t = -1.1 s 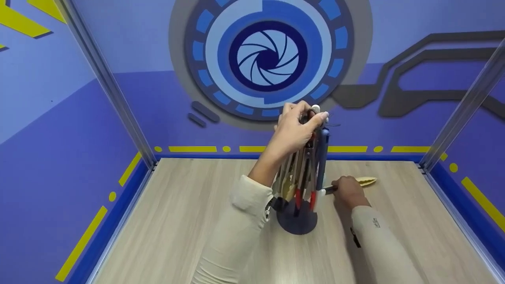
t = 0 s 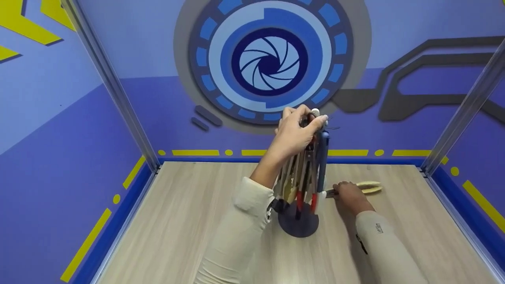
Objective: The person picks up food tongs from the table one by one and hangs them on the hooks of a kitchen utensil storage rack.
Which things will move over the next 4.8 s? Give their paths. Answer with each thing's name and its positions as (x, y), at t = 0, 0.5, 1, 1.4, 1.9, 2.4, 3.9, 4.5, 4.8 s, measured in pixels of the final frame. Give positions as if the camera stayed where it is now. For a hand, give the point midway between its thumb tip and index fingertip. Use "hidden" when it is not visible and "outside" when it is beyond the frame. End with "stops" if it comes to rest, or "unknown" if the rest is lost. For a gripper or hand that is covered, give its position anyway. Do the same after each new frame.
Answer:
yellow-tipped food tongs: (355, 189) (355, 188) (354, 188) (355, 189) (347, 177) (352, 170) (344, 168) (342, 168) (338, 169)
right hand: (338, 198) (338, 194) (338, 195) (339, 195) (349, 179) (353, 169) (348, 156) (343, 154) (339, 155)

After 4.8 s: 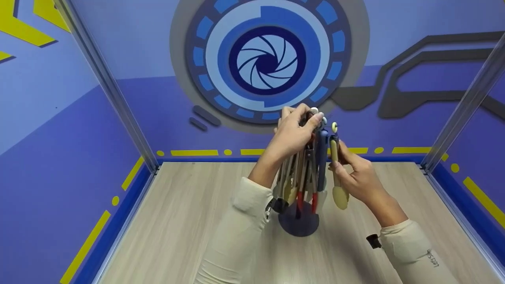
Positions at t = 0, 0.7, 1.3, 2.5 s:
right hand: (338, 154) (331, 155) (326, 155) (329, 158)

